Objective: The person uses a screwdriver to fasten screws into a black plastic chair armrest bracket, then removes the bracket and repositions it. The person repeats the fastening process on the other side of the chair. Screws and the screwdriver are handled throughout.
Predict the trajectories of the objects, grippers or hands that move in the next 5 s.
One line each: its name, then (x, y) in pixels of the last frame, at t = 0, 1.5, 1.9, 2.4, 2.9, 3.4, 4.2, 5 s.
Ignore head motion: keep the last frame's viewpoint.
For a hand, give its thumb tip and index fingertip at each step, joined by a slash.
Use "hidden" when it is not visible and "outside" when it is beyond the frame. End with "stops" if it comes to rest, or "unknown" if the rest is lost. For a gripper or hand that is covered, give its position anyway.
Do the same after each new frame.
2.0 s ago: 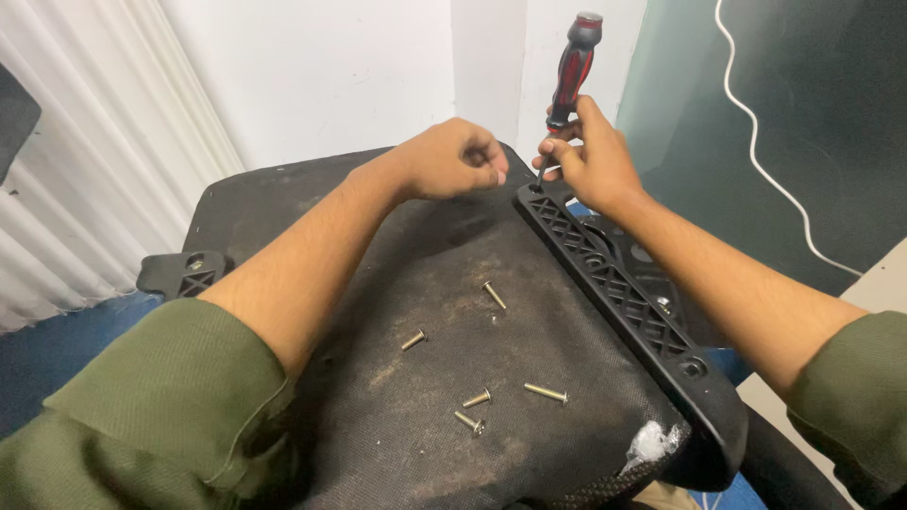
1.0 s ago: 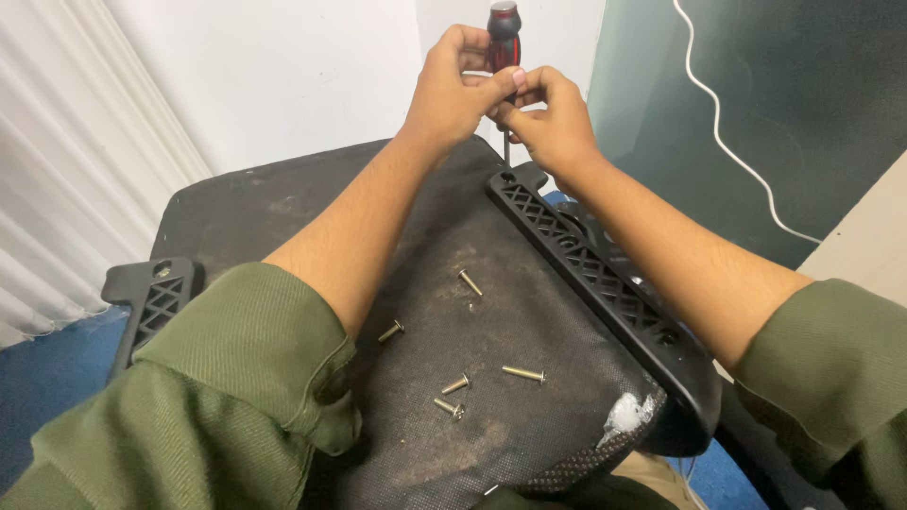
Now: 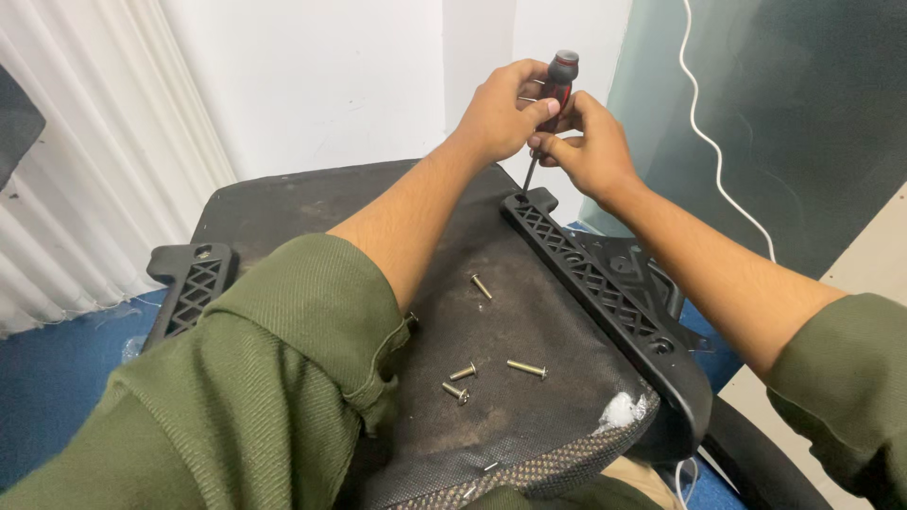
red and black screwdriver: (547, 119) (549, 115) (534, 115) (522, 118) (529, 113) (533, 111) (532, 113) (523, 119)
left hand: (549, 103)/(552, 75) (548, 99)/(558, 72) (545, 107)/(525, 83) (534, 99)/(522, 63) (531, 92)/(517, 62) (553, 100)/(525, 72) (549, 98)/(524, 64) (543, 98)/(522, 73)
right hand: (537, 135)/(551, 118) (540, 130)/(544, 117) (528, 127)/(550, 108) (521, 126)/(511, 117) (526, 109)/(525, 106) (523, 123)/(525, 105) (526, 118)/(534, 104) (517, 124)/(517, 118)

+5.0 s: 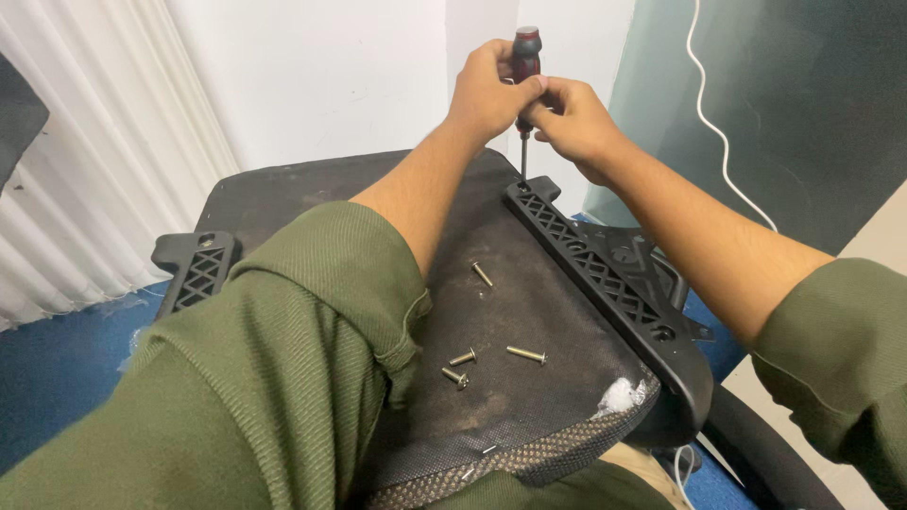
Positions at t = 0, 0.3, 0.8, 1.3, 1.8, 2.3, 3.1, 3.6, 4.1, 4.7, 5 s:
left hand: (546, 79)/(524, 54) (552, 80)/(520, 53) (551, 82)/(522, 56) (547, 84)/(520, 58) (548, 87)/(519, 59) (540, 87)/(516, 62) (553, 83)/(516, 69) (555, 96)/(525, 74) (536, 83)/(528, 41) (550, 83)/(536, 44) (547, 79)/(529, 35)
right hand: (520, 107)/(520, 101) (521, 108)/(526, 96) (525, 109)/(530, 93) (526, 107)/(533, 89) (523, 112)/(541, 90) (520, 120)/(542, 84) (521, 115)/(536, 99) (525, 122)/(521, 112) (546, 105)/(540, 88) (542, 109)/(548, 78) (528, 110)/(522, 93)

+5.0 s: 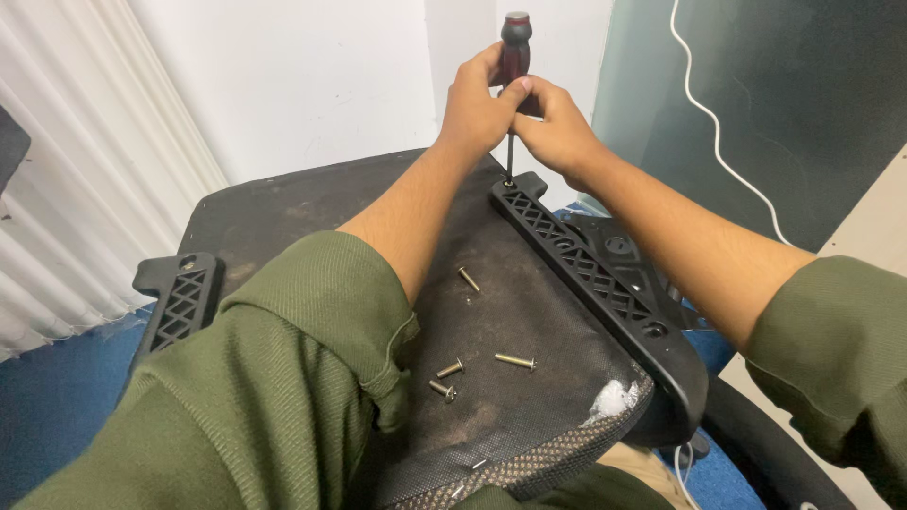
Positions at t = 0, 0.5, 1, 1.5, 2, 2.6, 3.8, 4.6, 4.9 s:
red and black screwdriver: (513, 95) (514, 91) (511, 90) (501, 93) (510, 91) (516, 92) (517, 92) (429, 134) (374, 169)
left hand: (527, 81)/(507, 38) (521, 84)/(505, 51) (525, 81)/(503, 42) (528, 79)/(505, 59) (530, 81)/(501, 49) (536, 84)/(505, 62) (536, 90)/(508, 72) (429, 107)/(406, 117) (368, 141)/(352, 157)
right hand: (510, 113)/(503, 97) (517, 102)/(526, 71) (513, 114)/(527, 71) (508, 113)/(519, 89) (512, 115)/(522, 80) (511, 116)/(519, 87) (506, 118)/(505, 94) (507, 185)/(510, 178) (508, 186)/(509, 182)

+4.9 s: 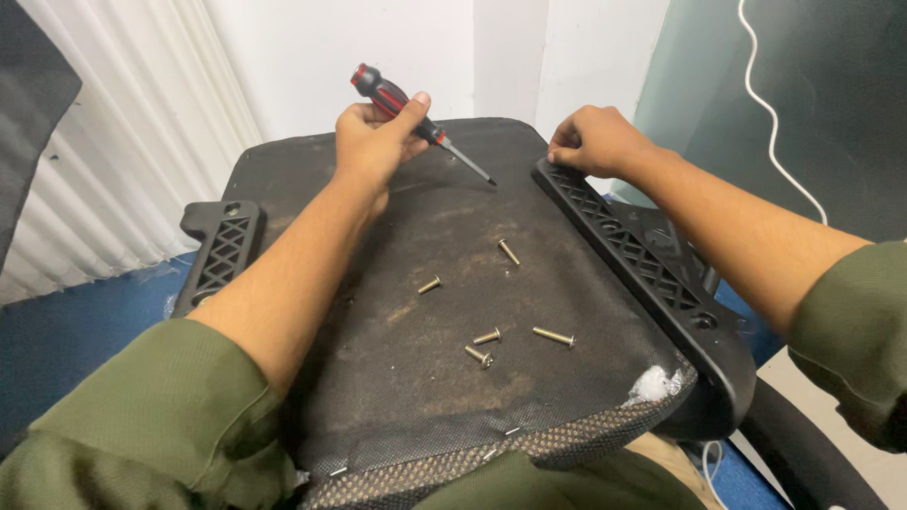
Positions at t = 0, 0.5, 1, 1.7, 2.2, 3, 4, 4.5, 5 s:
red and black screwdriver: (422, 127) (389, 158) (392, 159) (392, 159) (392, 161) (387, 159) (382, 204) (375, 206) (358, 206)
black plastic armrest with lattice bracket: (645, 264) (645, 264) (645, 264) (645, 264) (645, 264) (645, 264) (643, 259) (651, 264) (671, 238)
silver screw: (551, 160) (551, 153) (548, 151) (549, 151) (546, 154) (502, 185) (423, 244) stops
left hand: (421, 96)/(401, 113) (377, 130)/(368, 145) (382, 134)/(372, 146) (382, 136)/(374, 148) (382, 138)/(372, 149) (378, 136)/(366, 146) (369, 184)/(321, 202) (364, 184)/(321, 216) (343, 186)/(300, 210)
right hand: (555, 159)/(555, 155) (554, 150)/(568, 146) (553, 146)/(565, 139) (558, 146)/(562, 139) (554, 148)/(560, 141) (525, 169)/(514, 160) (580, 242)/(621, 192) (620, 259)/(641, 248) (640, 218)/(654, 224)

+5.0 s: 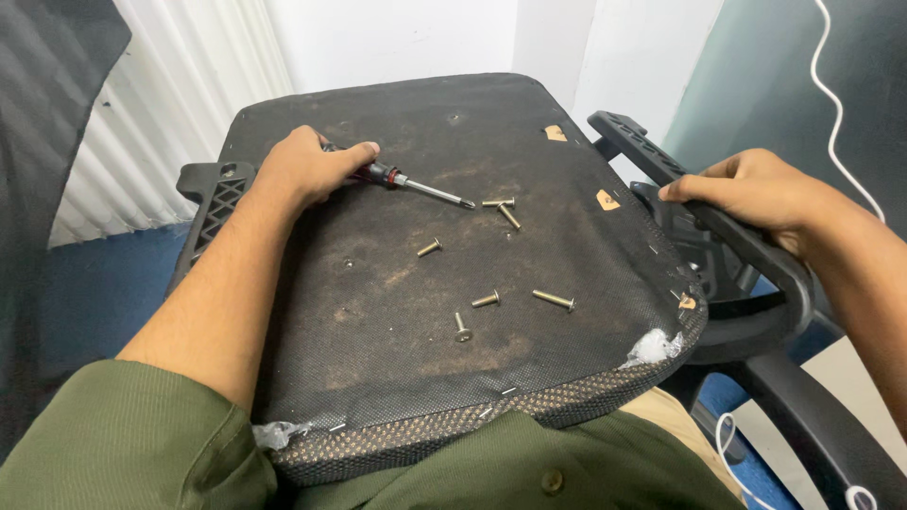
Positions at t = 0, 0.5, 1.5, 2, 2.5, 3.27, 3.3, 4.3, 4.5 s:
red and black screwdriver: (385, 174) (366, 176) (351, 186) (347, 185) (345, 188) (345, 187) (346, 187) (355, 184) (354, 184)
black plastic armrest with lattice bracket: (711, 215) (665, 223) (634, 199) (639, 203) (642, 166) (743, 224) (744, 230) (733, 251) (723, 249)
left hand: (372, 153)/(328, 176) (354, 155)/(304, 166) (340, 165)/(287, 174) (334, 163)/(279, 166) (331, 167)/(280, 171) (331, 165)/(276, 169) (332, 165)/(278, 169) (340, 162)/(289, 167) (339, 162)/(288, 167)
right hand: (677, 195)/(691, 203) (633, 197)/(641, 215) (605, 183)/(613, 198) (621, 189)/(626, 204) (633, 161)/(635, 171) (781, 213)/(763, 219) (780, 217)/(762, 224) (746, 239)/(738, 258) (713, 227)/(715, 247)

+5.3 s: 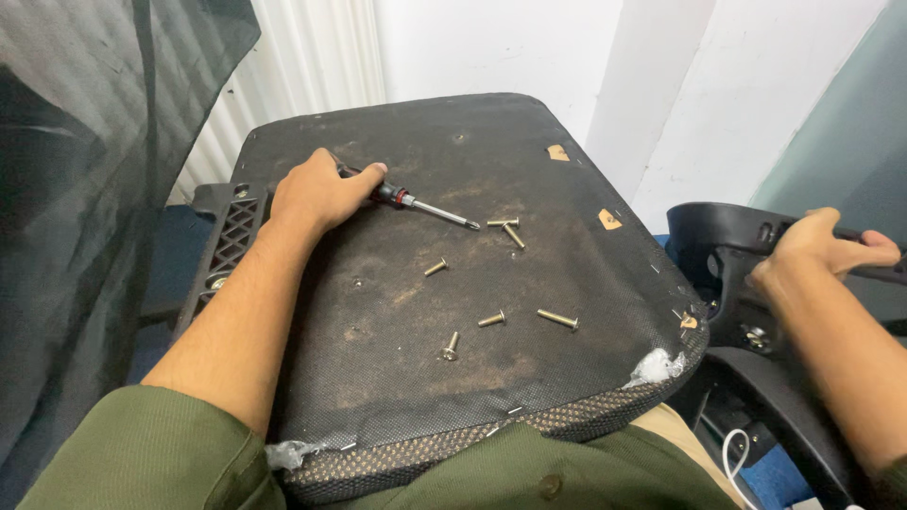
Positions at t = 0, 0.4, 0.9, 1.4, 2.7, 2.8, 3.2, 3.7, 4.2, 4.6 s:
red and black screwdriver: (391, 194) (394, 193) (398, 194) (398, 191) (407, 185) (408, 183) (399, 172) (237, 173) (153, 206) (128, 233)
black plastic armrest with lattice bracket: (787, 241) (779, 261) (776, 270) (774, 267) (744, 255) stops
left hand: (381, 171)/(332, 173) (384, 172)/(334, 173) (388, 172)/(337, 172) (386, 170)/(337, 169) (382, 155)/(361, 188) (375, 150)/(366, 178) (347, 122)/(334, 117) (132, 77)/(143, 119) (82, 113)/(109, 112) (46, 161)/(76, 129)
right hand: (814, 225)/(859, 239) (767, 226)/(796, 252) (708, 246)/(743, 254) (703, 259)/(734, 265) (503, 232)/(515, 184) (487, 239)/(497, 188) (442, 205)/(443, 165) (253, 231)/(268, 207) (146, 269)/(150, 196) (131, 318)/(121, 234)

